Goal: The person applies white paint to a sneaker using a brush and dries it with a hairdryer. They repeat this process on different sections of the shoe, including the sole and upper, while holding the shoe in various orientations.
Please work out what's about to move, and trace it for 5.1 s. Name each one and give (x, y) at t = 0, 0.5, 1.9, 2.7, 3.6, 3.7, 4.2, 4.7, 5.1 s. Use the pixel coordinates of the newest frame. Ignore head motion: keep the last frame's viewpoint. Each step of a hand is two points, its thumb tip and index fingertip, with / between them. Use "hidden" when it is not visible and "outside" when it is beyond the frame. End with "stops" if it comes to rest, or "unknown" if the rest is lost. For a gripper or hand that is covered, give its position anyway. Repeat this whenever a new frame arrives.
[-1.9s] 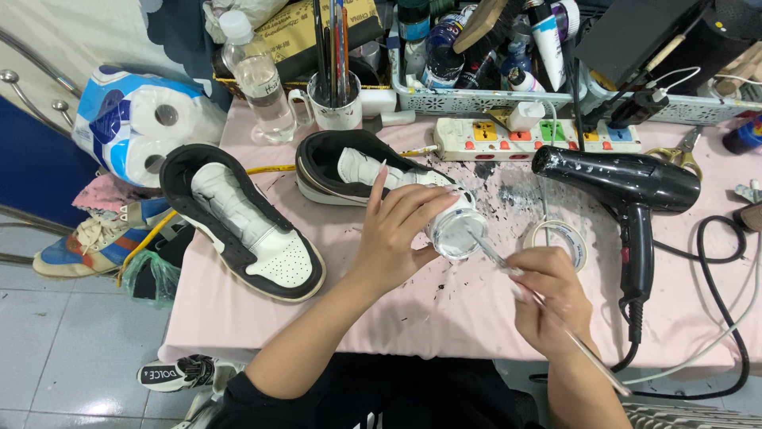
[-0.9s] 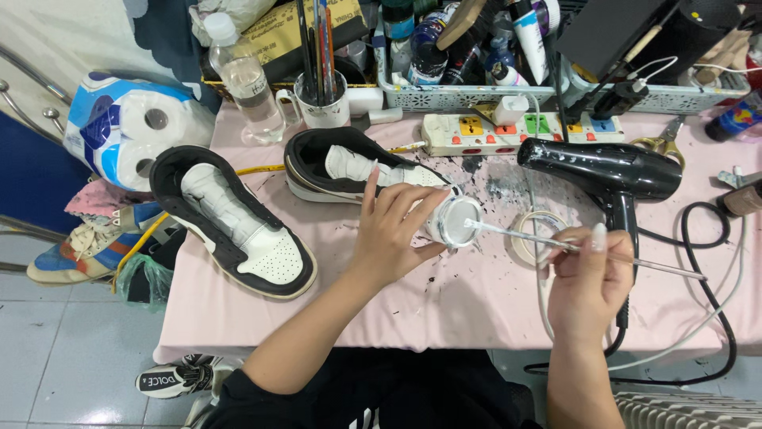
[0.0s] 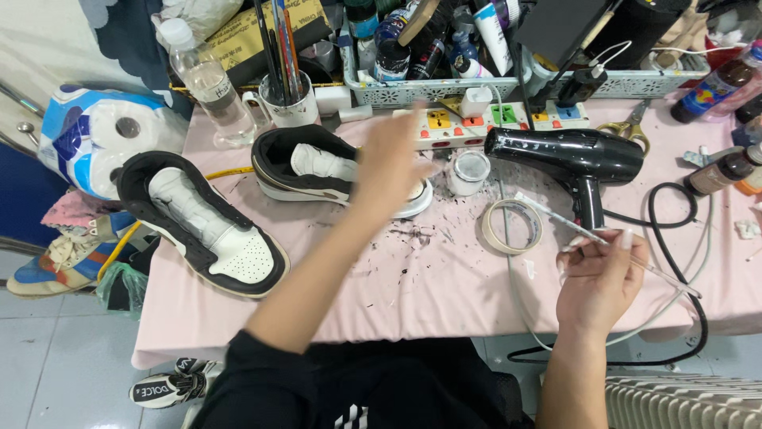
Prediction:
thin paintbrush: (608, 244) (529, 222) (501, 233) (510, 225) (498, 222) (505, 234) (517, 243) (496, 251) (503, 239)
black and white sneaker with white-painted sole: (337, 172) (347, 179) (337, 205) (336, 206) (336, 205) (336, 204) (339, 192) stops
left hand: (440, 170)/(419, 100) (338, 150)/(331, 132) (317, 216)/(314, 201) (316, 218)/(313, 202) (316, 217)/(313, 201) (316, 216)/(313, 201) (318, 192)/(319, 177) (324, 178)/(325, 165) (323, 183)/(325, 173)
right hand: (629, 237)/(607, 243) (522, 214)/(523, 209) (480, 223)/(485, 223) (482, 212)/(488, 213) (470, 209)/(477, 212) (479, 219)/(487, 224) (502, 227)/(510, 230) (477, 233)/(483, 240) (485, 225)/(490, 230)

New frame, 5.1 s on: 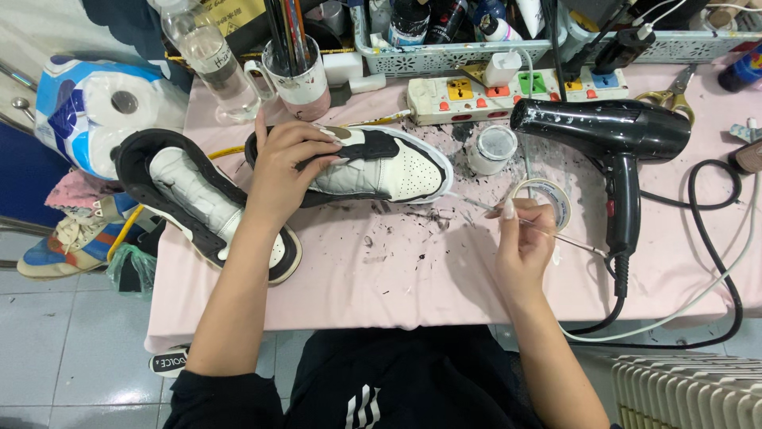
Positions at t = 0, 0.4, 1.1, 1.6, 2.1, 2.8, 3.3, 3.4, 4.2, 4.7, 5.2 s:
thin paintbrush: (527, 224) (513, 236) (519, 226) (516, 205) (474, 164) (489, 138) (477, 123) (466, 120) (517, 186) (527, 218) (503, 252)
black and white sneaker with white-painted sole: (349, 166) (347, 165) (346, 170) (345, 178) (342, 182) (339, 178) (343, 180) (344, 180) (343, 179) (348, 177) (353, 169)
left hand: (333, 161)/(336, 150) (332, 160)/(335, 150) (329, 169)/(331, 159) (327, 191)/(330, 178) (330, 206)/(330, 190) (328, 205)/(328, 190) (326, 212)/(329, 200) (327, 213)/(329, 200) (327, 210)/(329, 196) (328, 192)/(331, 177) (332, 176)/(335, 158)
right hand: (508, 209)/(514, 214) (498, 216)/(504, 226) (505, 213)/(513, 216) (505, 191)/(515, 197) (463, 154)/(476, 157) (493, 142)/(502, 150) (472, 140)/(482, 145) (460, 143)/(466, 144) (502, 186)/(512, 193) (513, 210)/(523, 213) (486, 240)/(494, 246)

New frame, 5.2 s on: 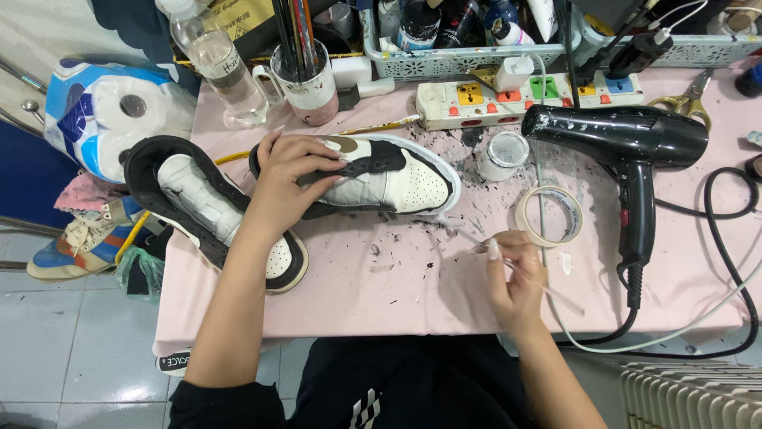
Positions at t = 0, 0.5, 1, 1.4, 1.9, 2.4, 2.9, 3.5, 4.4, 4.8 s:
thin paintbrush: (510, 263) (490, 244) (472, 267) stops
black and white sneaker with white-painted sole: (357, 176) (359, 163) (354, 152) (355, 166) (352, 174) (351, 177) (351, 177) (349, 179) (353, 191) (345, 201)
black hairdryer: (625, 136) (625, 136) (614, 137) (622, 134) (685, 197) (647, 222) (615, 274) (640, 156) (622, 166) (662, 163)
left hand: (336, 183)/(340, 166) (330, 166)/(323, 142) (326, 159)/(309, 149) (328, 182)/(311, 176) (325, 192)/(306, 185) (325, 193)/(306, 186) (326, 193)/(306, 187) (329, 197)/(310, 190) (323, 169)/(316, 141) (306, 192)/(317, 177)
right hand: (492, 249)/(500, 255) (507, 250)/(499, 236) (610, 201)/(653, 189) (620, 193)/(630, 191) (653, 245)/(684, 239) (624, 244)/(654, 232) (636, 254)/(672, 229) (626, 231)/(648, 203) (619, 234)/(644, 212) (651, 233)/(677, 222)

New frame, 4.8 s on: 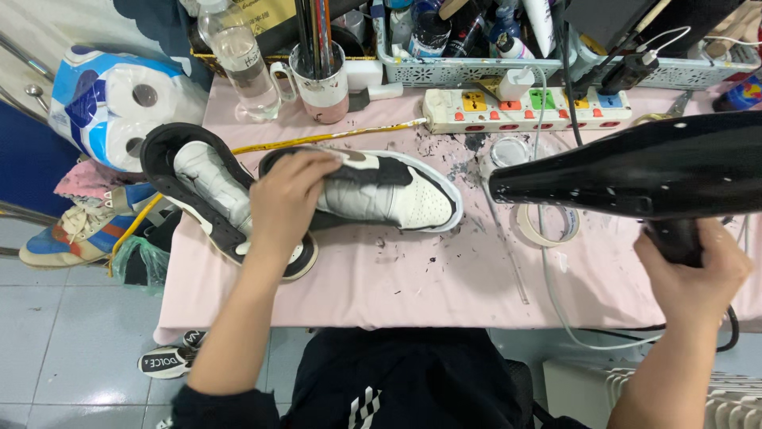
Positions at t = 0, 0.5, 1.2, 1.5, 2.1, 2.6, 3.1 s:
black hairdryer: (661, 169) (639, 158) (626, 130) (560, 78) (600, 102) (642, 171) (638, 239)
left hand: (323, 180)/(335, 165) (314, 209)/(326, 194) (321, 217)/(331, 200) (320, 216)/(330, 200) (319, 214)/(328, 198) (317, 211)/(328, 194) (317, 208)/(328, 192)
right hand: (649, 235)/(673, 224) (629, 226)/(650, 207) (625, 196)/(637, 165) (587, 152)/(598, 109) (615, 179)/(634, 144) (634, 233)/(654, 219) (624, 263)/(644, 259)

